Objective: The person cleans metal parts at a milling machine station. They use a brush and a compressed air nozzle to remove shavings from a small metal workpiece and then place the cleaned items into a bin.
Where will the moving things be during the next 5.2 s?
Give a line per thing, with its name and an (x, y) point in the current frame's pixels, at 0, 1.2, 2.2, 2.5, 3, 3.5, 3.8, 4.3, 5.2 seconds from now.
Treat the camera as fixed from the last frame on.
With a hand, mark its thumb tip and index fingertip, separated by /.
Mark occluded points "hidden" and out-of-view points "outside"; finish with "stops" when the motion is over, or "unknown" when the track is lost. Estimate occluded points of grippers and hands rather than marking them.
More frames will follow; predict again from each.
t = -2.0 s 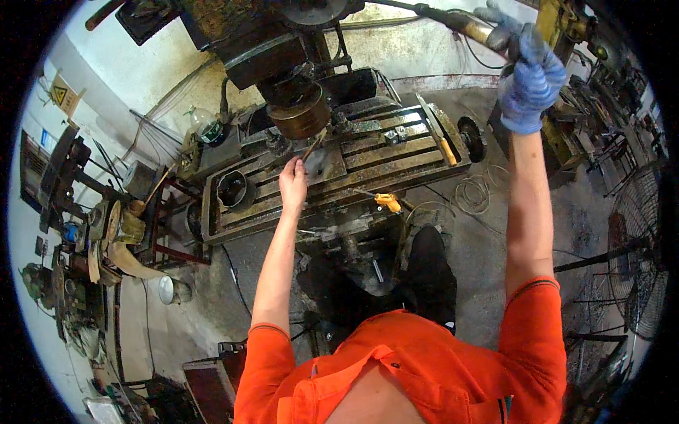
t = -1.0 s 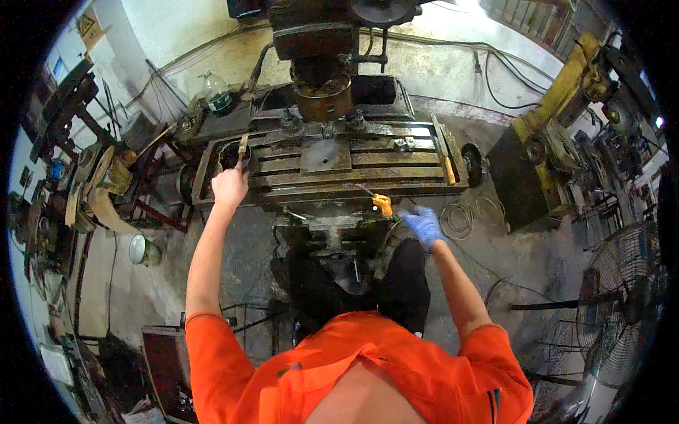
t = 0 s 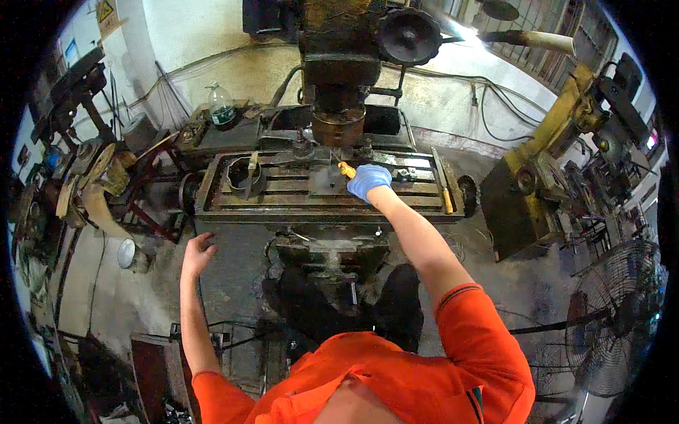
yellow air blow gun: (347, 170) (326, 269) (293, 294) (295, 272) (389, 198) (381, 228) stops
long machine feed lever: (513, 37) (513, 37) (513, 37) (513, 37) (513, 37) (513, 37) (513, 37) (517, 47) (489, 95)
small metal block: hidden hidden (134, 335) (233, 258) (318, 173) (331, 162) stops
left hand: (211, 249)/(208, 235) (150, 382)/(143, 380) (136, 334)/(138, 335) (229, 250)/(229, 257) (317, 174)/(315, 168) (331, 170)/(329, 161) (334, 164)/(328, 158) (334, 163)/(324, 159) (331, 162)/(322, 160)
right hand: (355, 183)/(362, 182) (336, 282)/(347, 276) (305, 307)/(312, 293) (305, 282)/(325, 269) (383, 212)/(388, 205) (383, 235)/(388, 232) (428, 221)/(431, 215) (582, 67)/(567, 48) (557, 133)/(531, 120)

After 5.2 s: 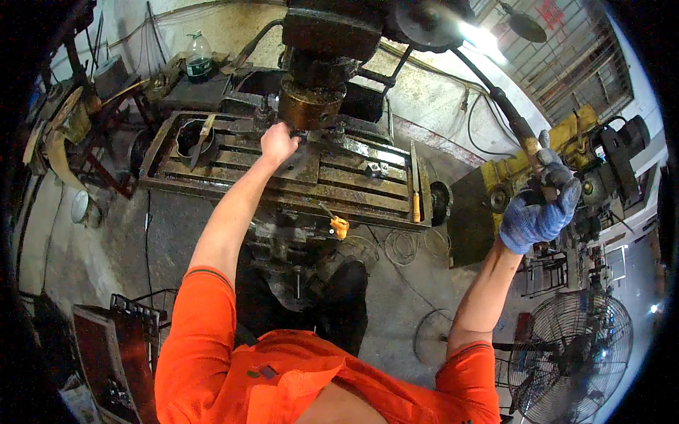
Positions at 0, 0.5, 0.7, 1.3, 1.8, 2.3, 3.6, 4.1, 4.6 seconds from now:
long machine feed lever: (512, 117) (517, 120) (506, 120) (505, 121) (513, 120) (501, 125) (487, 148) (505, 132) (519, 129)
left hand: (297, 140)/(288, 136) (297, 140)/(286, 137) (298, 140)/(287, 137) (297, 139)/(288, 136) (296, 139)/(285, 134) (288, 140)/(284, 128) (90, 294)/(85, 284) (109, 399)/(105, 398) (117, 400)/(114, 396)
right hand: (575, 187)/(549, 160) (577, 180)/(550, 154) (569, 189)/(547, 157) (566, 188)/(544, 159) (569, 183)/(541, 158) (550, 195)/(530, 171) (493, 188)/(495, 181) (517, 174)/(517, 173) (547, 164)/(543, 153)

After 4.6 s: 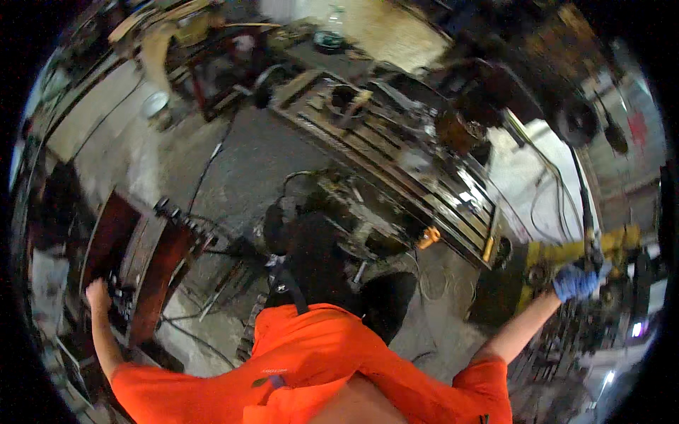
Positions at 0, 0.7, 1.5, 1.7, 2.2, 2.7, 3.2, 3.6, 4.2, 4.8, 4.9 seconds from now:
yellow air blow gun: (429, 236) (429, 236) (443, 235) (488, 241) (440, 175) (448, 250) (441, 226) (427, 235) stops
long machine feed lever: (587, 217) (619, 190) (627, 185) (627, 185) (627, 185) (627, 185) (627, 185) (627, 185) (634, 188) (588, 207) (587, 206)
small metal block: hidden (107, 166) (311, 137) (323, 140) (335, 159) (396, 178) (417, 157) (426, 148) (430, 146) (423, 145) (422, 143)
left hand: (103, 298)/(101, 291) (96, 178)/(108, 165) (299, 121)/(304, 129) (318, 124)/(318, 135) (325, 154)/(323, 152) (397, 168)/(392, 169) (411, 159)/(416, 152) (418, 156)/(422, 148) (423, 151)/(423, 138) (419, 149)/(411, 140) (417, 147)/(411, 136)
right hand: (595, 250)/(595, 241) (638, 232)/(648, 225) (421, 237)/(425, 240) (463, 240)/(467, 243) (432, 188)/(438, 196) (439, 264)/(446, 265) (426, 229)/(430, 225) (431, 255)/(435, 254) (655, 234)/(657, 213) (593, 262)/(587, 250) (590, 263)/(586, 249)

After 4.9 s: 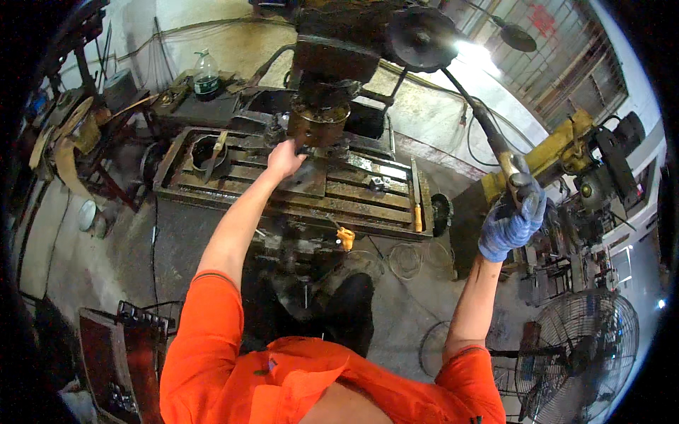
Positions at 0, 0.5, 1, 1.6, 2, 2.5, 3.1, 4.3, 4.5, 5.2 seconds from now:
wooden-handled brush: (214, 156) (217, 149) (287, 149) (300, 157) (309, 167) (303, 167) (304, 162) (256, 143) (212, 145) (209, 155)
yellow air blow gun: (346, 237) (346, 237) (346, 237) (346, 237) (346, 237) (346, 237) (346, 237) (346, 237) (346, 237) (358, 221)
long machine feed lever: (491, 130) (491, 134) (489, 137) (482, 143) (475, 146) (474, 153) (491, 143) hidden hidden (543, 70)
left hand: (303, 158)/(295, 150) (213, 170)/(210, 154) (276, 152)/(275, 150) (287, 162)/(288, 157) (287, 173)/(289, 170) (282, 173)/(283, 170) (282, 169)/(282, 165) (229, 162)/(228, 154) (204, 157)/(203, 149) (161, 190)/(158, 184)
right hand: (531, 194)/(519, 179) (525, 189)/(520, 178) (524, 193)/(515, 182) (518, 200)/(507, 180) (506, 206)/(494, 187) (500, 209)/(489, 193) (524, 192)/(523, 176) (571, 139)/(569, 128) (384, 235)/(384, 232) (349, 236)/(366, 225)

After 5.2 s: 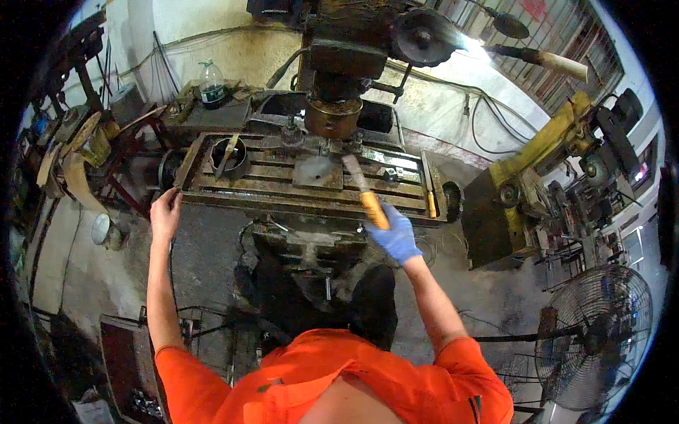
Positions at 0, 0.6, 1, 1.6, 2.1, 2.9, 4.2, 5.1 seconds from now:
yellow air blow gun: (372, 208) (329, 170) (371, 216) (347, 220) (343, 228) (329, 248) (361, 218) (363, 226)
small metal block: hidden hidden hidden hidden hidden (94, 358) (320, 166) (314, 148)
left hand: (180, 194)/(176, 189) (133, 267)/(128, 261) (140, 387)/(129, 379) (133, 397)/(131, 399) (135, 391)/(135, 391) (100, 358)/(100, 353) (314, 173)/(312, 163) (313, 155)/(306, 145)
right hand: (365, 222)/(380, 211) (333, 183)/(347, 183) (379, 235)/(380, 229) (354, 235)/(358, 229) (353, 244)/(352, 236) (339, 265)/(339, 251) (354, 227)/(358, 223) (533, 102)/(536, 85)

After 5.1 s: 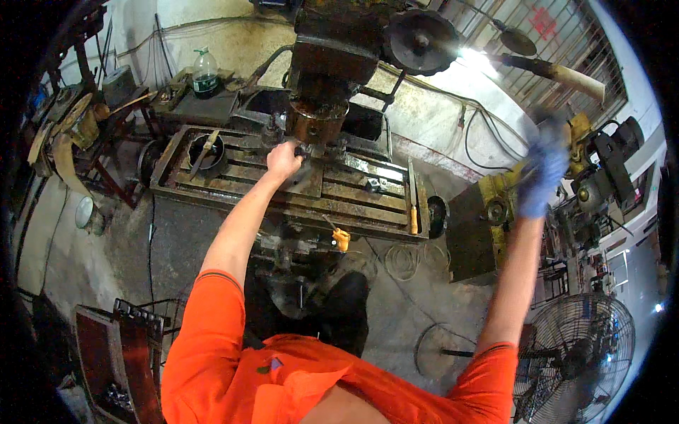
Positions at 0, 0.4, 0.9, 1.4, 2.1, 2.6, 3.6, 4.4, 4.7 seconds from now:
long machine feed lever: (543, 69) (513, 128) (490, 138) (497, 150) (487, 143) (489, 154) (505, 134) (540, 85) (540, 85)
small metal block: hidden hidden hidden hidden hidden hidden (120, 218) (215, 205) (212, 217)
left hand: (301, 158)/(296, 147) (306, 159)/(300, 148) (299, 157)/(295, 142) (99, 278)/(94, 267) (110, 385)/(108, 385) (106, 377)/(106, 378) (106, 230)/(110, 215) (211, 193)/(213, 196) (212, 196)/(209, 207)
right hand: (545, 131)/(550, 113) (575, 190)/(556, 175) (540, 211)/(518, 199) (506, 182)/(516, 182) (497, 190)/(501, 192) (496, 196)/(507, 191) (545, 184)/(551, 165) (388, 243)/(385, 244) (328, 243)/(333, 244)

